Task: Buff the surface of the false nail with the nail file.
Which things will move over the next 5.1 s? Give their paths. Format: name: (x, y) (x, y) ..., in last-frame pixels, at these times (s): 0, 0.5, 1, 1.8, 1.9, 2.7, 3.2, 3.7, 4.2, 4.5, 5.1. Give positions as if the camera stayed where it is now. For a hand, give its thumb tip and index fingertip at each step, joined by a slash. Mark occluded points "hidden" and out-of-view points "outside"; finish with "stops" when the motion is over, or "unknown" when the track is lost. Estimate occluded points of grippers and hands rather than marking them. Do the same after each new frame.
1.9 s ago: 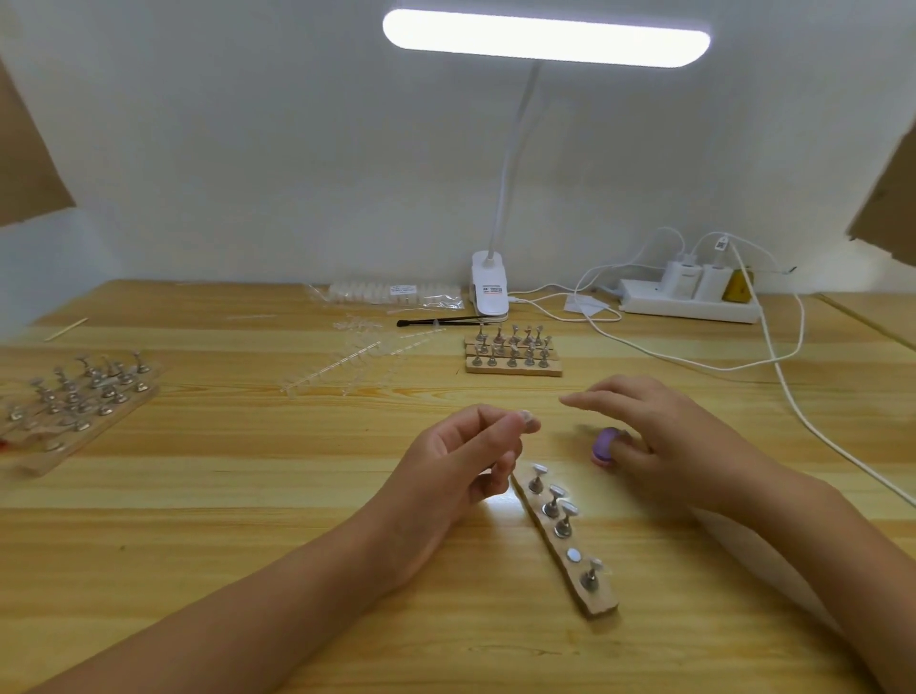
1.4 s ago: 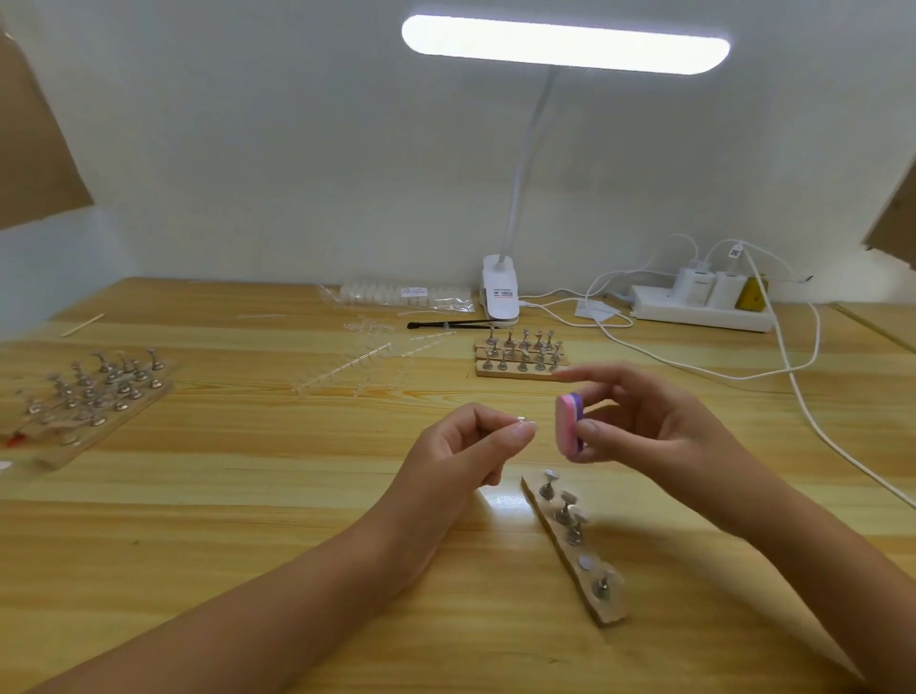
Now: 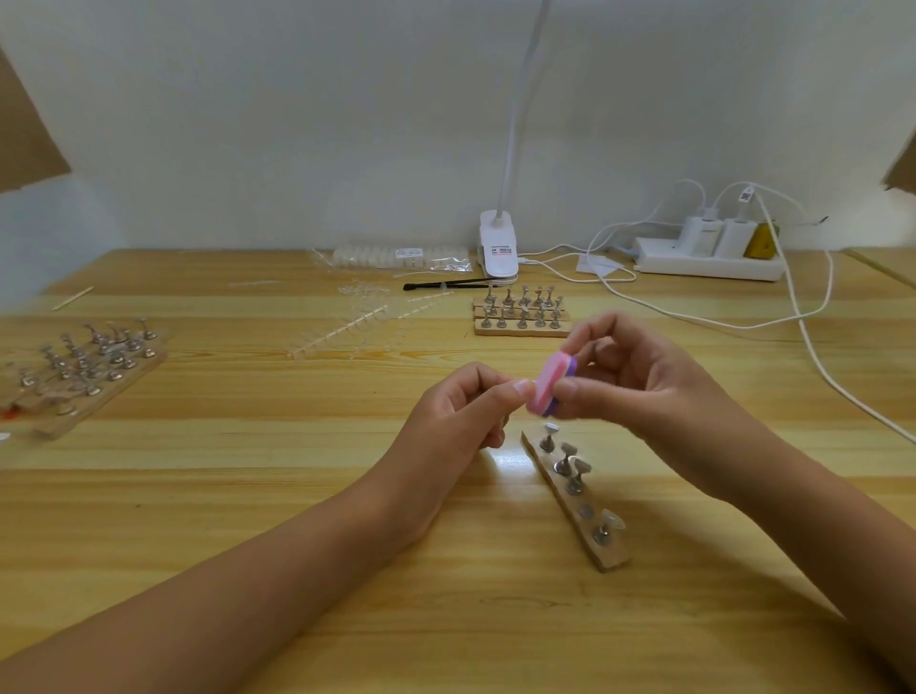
pink and purple nail buffer: (551, 384) (564, 398) (570, 398) (558, 388) (550, 406) (550, 402) (556, 406) (559, 399) (555, 391) (600, 380) (622, 399)
false nail on metal holder: (524, 386) (530, 393) (535, 393) (534, 389) (527, 385) (530, 389) (531, 390) (532, 391) (529, 392) (548, 407) (540, 386)
left hand: (536, 390)/(530, 408) (548, 406)/(533, 412) (553, 404)/(540, 418) (546, 394)/(530, 413) (537, 388)/(519, 409) (540, 394)/(528, 412) (541, 396)/(526, 412) (547, 399)/(530, 412) (544, 396)/(527, 408) (566, 416)/(551, 420) (553, 393)/(543, 414)
right hand: (558, 396)/(555, 362) (568, 387)/(532, 364) (572, 387)/(535, 368) (565, 388)/(543, 363) (557, 401)/(541, 376) (563, 399)/(549, 374) (567, 397)/(550, 373) (570, 392)/(546, 364) (565, 385)/(545, 362) (588, 371)/(578, 339) (555, 413)/(534, 384)

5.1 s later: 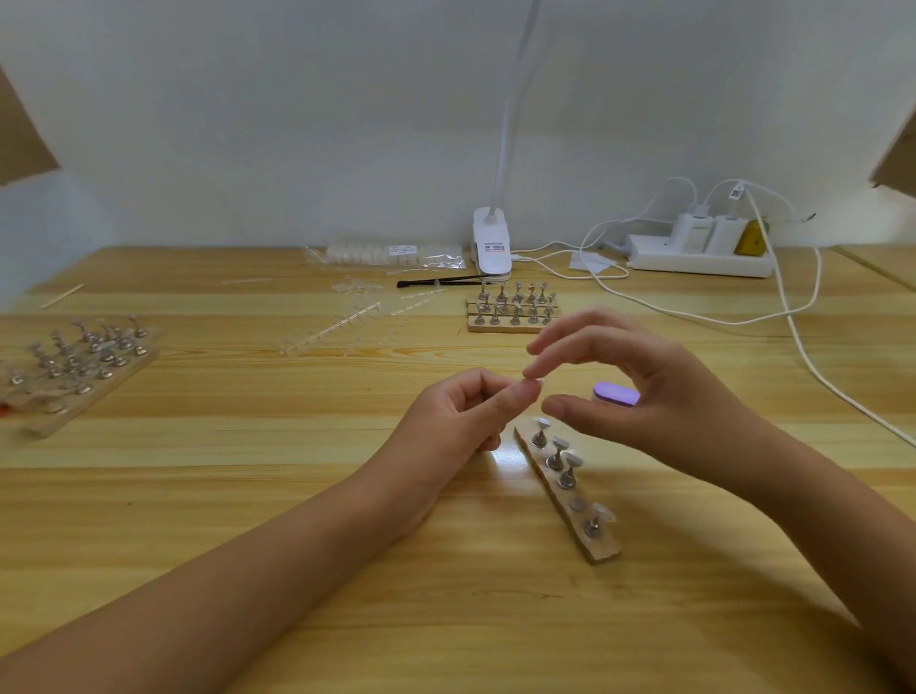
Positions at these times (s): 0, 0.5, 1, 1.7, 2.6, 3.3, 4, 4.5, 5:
false nail on metal holder: (531, 381) (552, 383) (587, 476) (580, 496) hidden (576, 493) stops
false nail on metal holder: (594, 522) (594, 522) (594, 522) (594, 522) (595, 524) (532, 409) (540, 382) (541, 386) (527, 387)
left hand: (544, 387)/(534, 409) (533, 366)/(557, 400) (525, 374)/(557, 404) (527, 378)/(556, 407) (586, 509)/(590, 494) (561, 420)/(540, 414) (538, 400)/(542, 387) (534, 371)/(558, 384) (524, 376)/(545, 388)
right hand: (546, 408)/(526, 379) (570, 386)/(558, 376) (596, 459)/(581, 457) (592, 479)/(580, 477) (589, 434)/(590, 437) (586, 387)/(569, 382) (549, 395)/(541, 381) (542, 391)/(540, 381) (610, 388)/(598, 351)

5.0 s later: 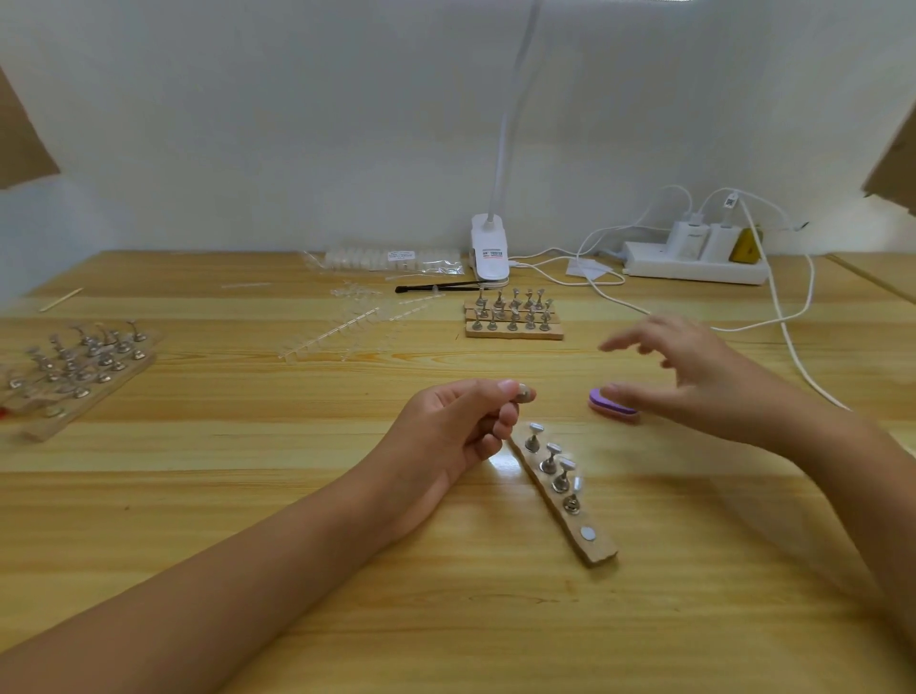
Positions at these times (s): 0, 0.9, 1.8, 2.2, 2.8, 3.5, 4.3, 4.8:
pink and purple nail buffer: (613, 405) (529, 416) (554, 377) (544, 378) (542, 382) (551, 409) (533, 408) (545, 390)
left hand: (521, 382)/(541, 394) (514, 379)/(539, 394) (526, 387)/(540, 397) (523, 385)/(538, 400) (524, 387)/(539, 400) (533, 396)/(543, 406) (526, 390)/(527, 408) (531, 397)/(543, 404)
right hand: (605, 394)/(594, 357) (539, 422)/(528, 389) (563, 380)/(563, 357) (551, 382)/(553, 360) (546, 388)/(550, 364) (557, 397)/(530, 379) (541, 400)/(533, 382) (546, 380)/(536, 365)

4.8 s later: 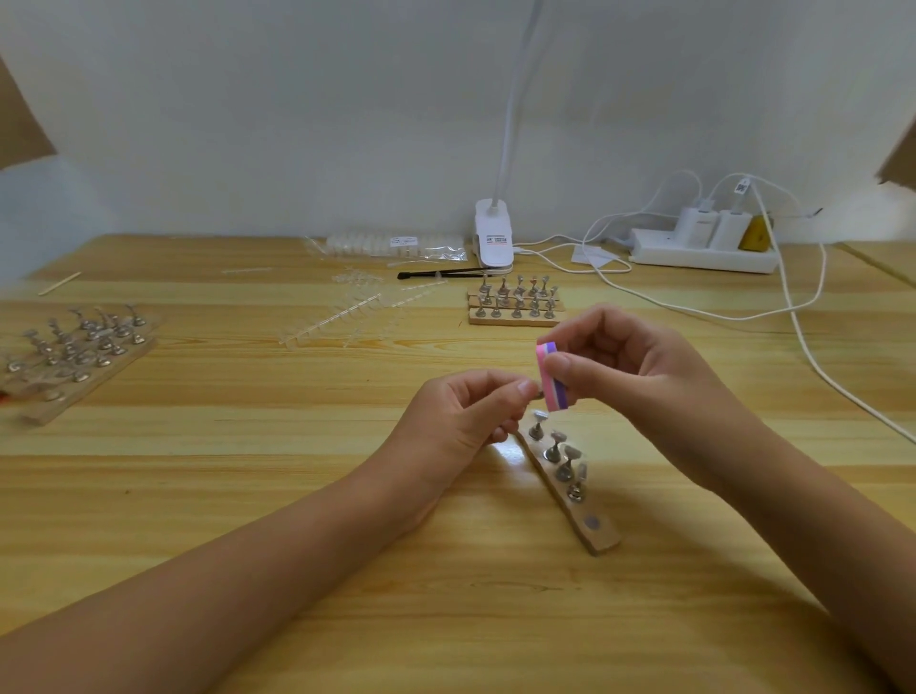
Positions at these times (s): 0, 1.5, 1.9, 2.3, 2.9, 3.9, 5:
pink and purple nail buffer: (552, 376) (548, 379) (551, 382) (549, 375) (550, 372) (581, 363) hidden
false nail on metal holder: (534, 389) (521, 375) (524, 377) (520, 375) (522, 378) (512, 365) (558, 360)
left hand: (537, 383)/(548, 391) (524, 369)/(534, 382) (529, 372)/(542, 387) (527, 370)/(532, 391) (532, 375)/(533, 396) (512, 357)/(527, 374) (531, 361)/(553, 395)
right hand: (552, 367)/(542, 351) (546, 373)/(522, 344) (547, 375)/(524, 349) (541, 367)/(524, 343) (551, 357)/(520, 336) (571, 355)/(551, 340) (554, 375)/(556, 374)

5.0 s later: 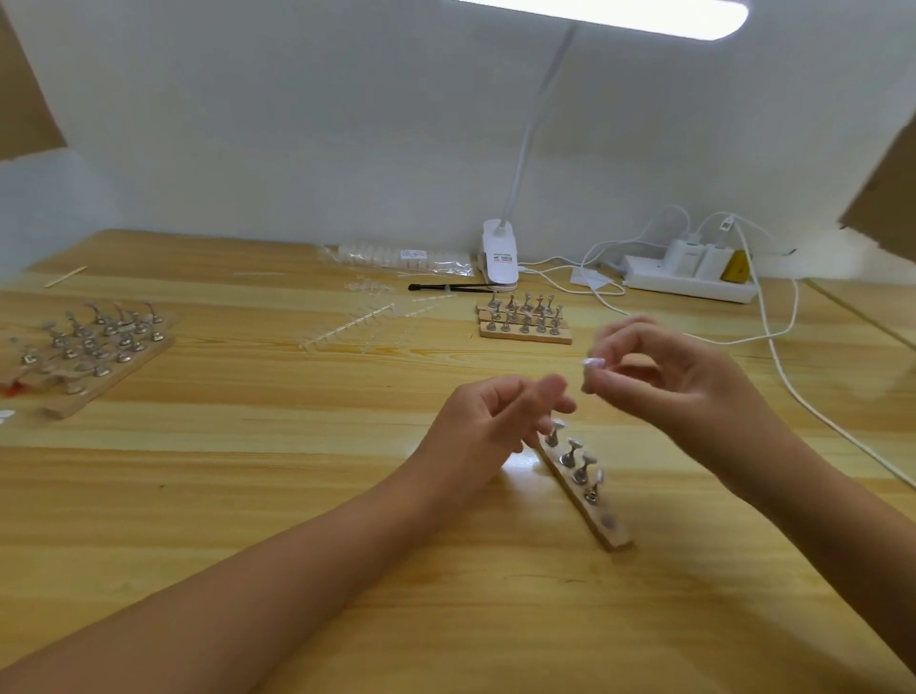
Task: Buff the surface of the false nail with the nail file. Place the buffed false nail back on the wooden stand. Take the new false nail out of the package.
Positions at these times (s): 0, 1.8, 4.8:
clear strip of false nails: (351, 325) hidden (362, 308)

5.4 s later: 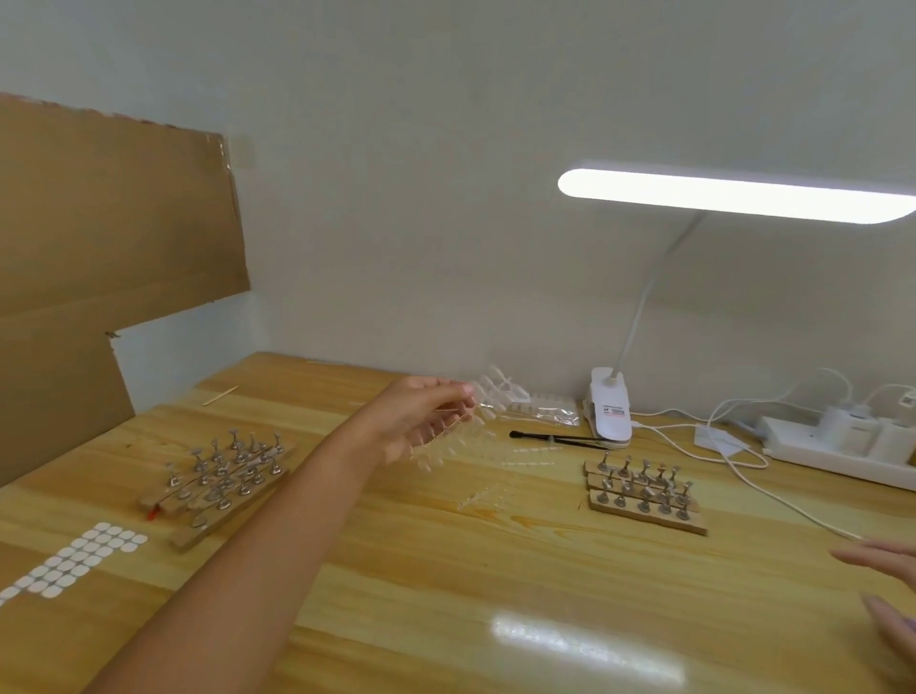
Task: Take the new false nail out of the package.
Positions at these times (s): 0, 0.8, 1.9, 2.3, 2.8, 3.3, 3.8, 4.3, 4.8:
clear strip of false nails: (465, 415) (707, 643) (721, 610) (720, 608) (705, 595) (713, 613) (699, 640) (727, 605) (774, 568)
left hand: (475, 391)/(474, 399) (690, 625)/(731, 671) (704, 584)/(729, 629) (702, 626)/(728, 637) (674, 572)/(714, 605) (711, 626)/(736, 649) (692, 617)/(719, 660) (717, 639)/(721, 636) (698, 618)/(720, 605)

